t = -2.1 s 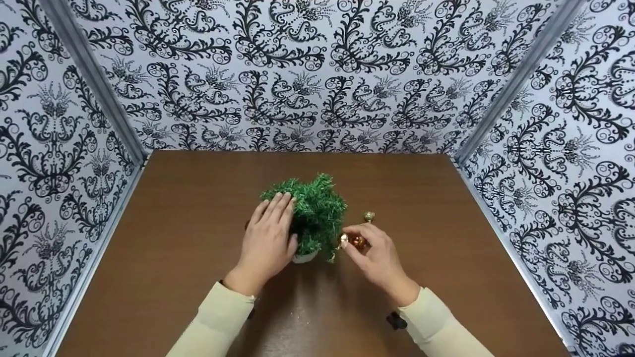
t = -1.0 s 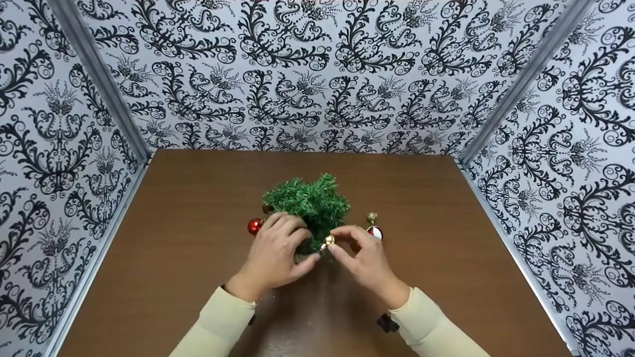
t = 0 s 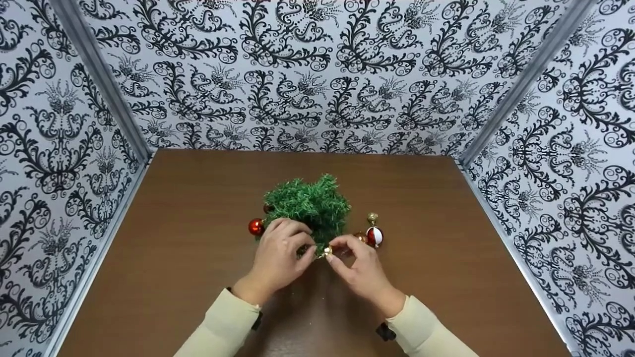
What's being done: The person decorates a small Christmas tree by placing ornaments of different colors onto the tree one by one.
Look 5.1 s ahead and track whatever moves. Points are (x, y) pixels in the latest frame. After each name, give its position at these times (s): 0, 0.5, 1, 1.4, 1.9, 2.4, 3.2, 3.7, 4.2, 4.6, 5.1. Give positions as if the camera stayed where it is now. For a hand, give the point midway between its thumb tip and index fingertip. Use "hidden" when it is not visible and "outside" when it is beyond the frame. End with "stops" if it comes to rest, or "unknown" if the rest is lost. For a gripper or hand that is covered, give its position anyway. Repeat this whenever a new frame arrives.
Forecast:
small gold bell ornament: (326, 252) (317, 262) (316, 264) (315, 262) (315, 260) (314, 262) (315, 262) (315, 262) hidden hidden hidden
left hand: (315, 248) (318, 248) (316, 250) (312, 248) (306, 246) (308, 245) (311, 231) stops
right hand: (330, 254) (324, 254) (324, 253) (326, 253) (324, 250) (327, 252) (357, 256) (376, 251) (380, 239) stops

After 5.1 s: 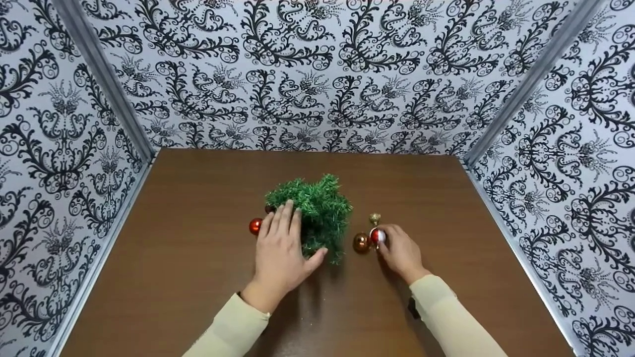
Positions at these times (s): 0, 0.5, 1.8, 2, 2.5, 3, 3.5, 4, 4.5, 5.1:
red and white ball ornament: (378, 237) (379, 237) (378, 236) (379, 236) (378, 236) (380, 237) (380, 237) (381, 238) (379, 235) (361, 246)
left hand: (313, 232) (308, 231) (299, 234) (302, 234) (296, 233) stops
right hand: (380, 238) (380, 237) (381, 238) (381, 238) (381, 238) (383, 238) (382, 238) (384, 238) (383, 238) (363, 247)

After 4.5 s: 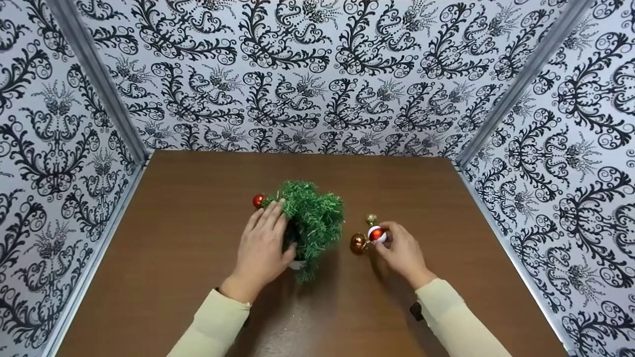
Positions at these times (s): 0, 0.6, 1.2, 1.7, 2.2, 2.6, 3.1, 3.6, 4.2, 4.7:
red and white ball ornament: (377, 235) (360, 245) (342, 252) (336, 252) (333, 254) (331, 260) (316, 278) (314, 280) (315, 271) (319, 266)
left hand: (293, 233) (293, 234) (293, 234) (305, 252) (316, 263) (304, 259) (310, 256) (312, 258) (308, 252) (311, 250)
right hand: (380, 238) (361, 247) (343, 257) (337, 259) (336, 259) (333, 265) (325, 266) (319, 267) (326, 258) (328, 252)

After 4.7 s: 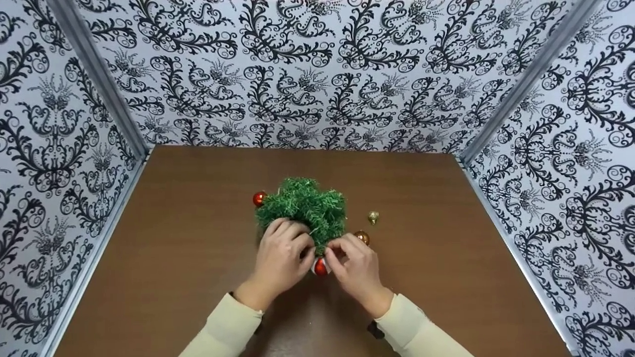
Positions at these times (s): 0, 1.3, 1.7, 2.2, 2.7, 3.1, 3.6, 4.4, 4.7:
red and white ball ornament: (320, 266) (323, 270) (326, 272) (328, 275) (331, 280) stops
left hand: (312, 249) (308, 252) (308, 250) (313, 241) (322, 240) stops
right hand: (330, 251) (329, 256) (329, 256) (332, 258) (344, 258) (363, 259) (368, 245) (359, 239) (359, 239)

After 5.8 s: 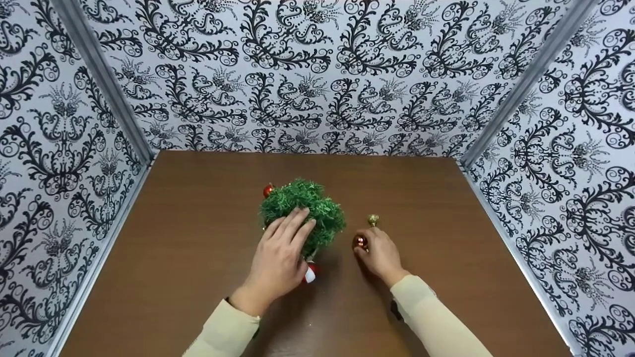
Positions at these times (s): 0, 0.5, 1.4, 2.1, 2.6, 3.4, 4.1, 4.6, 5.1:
left hand: (310, 241) (304, 239) (304, 242) (296, 235) stops

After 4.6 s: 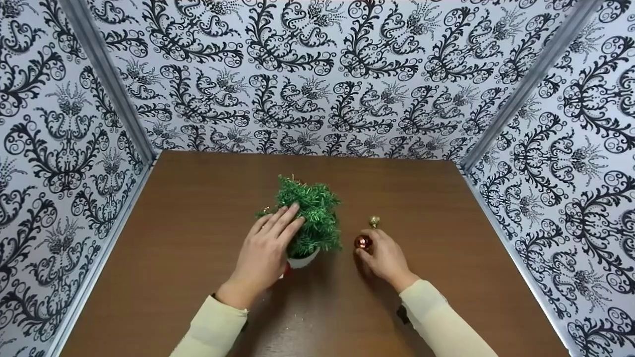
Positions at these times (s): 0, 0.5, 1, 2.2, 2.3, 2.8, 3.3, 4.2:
shiny copper ball ornament: (363, 243) (358, 241) (351, 243) (335, 249) (334, 249) (331, 252) (322, 267) hidden
left hand: (295, 232) (296, 234) (296, 234) (310, 249) (311, 254) stops
right hand: (361, 244) (358, 243) (351, 246) (337, 252) (337, 251) (336, 257) (327, 268) (316, 264)

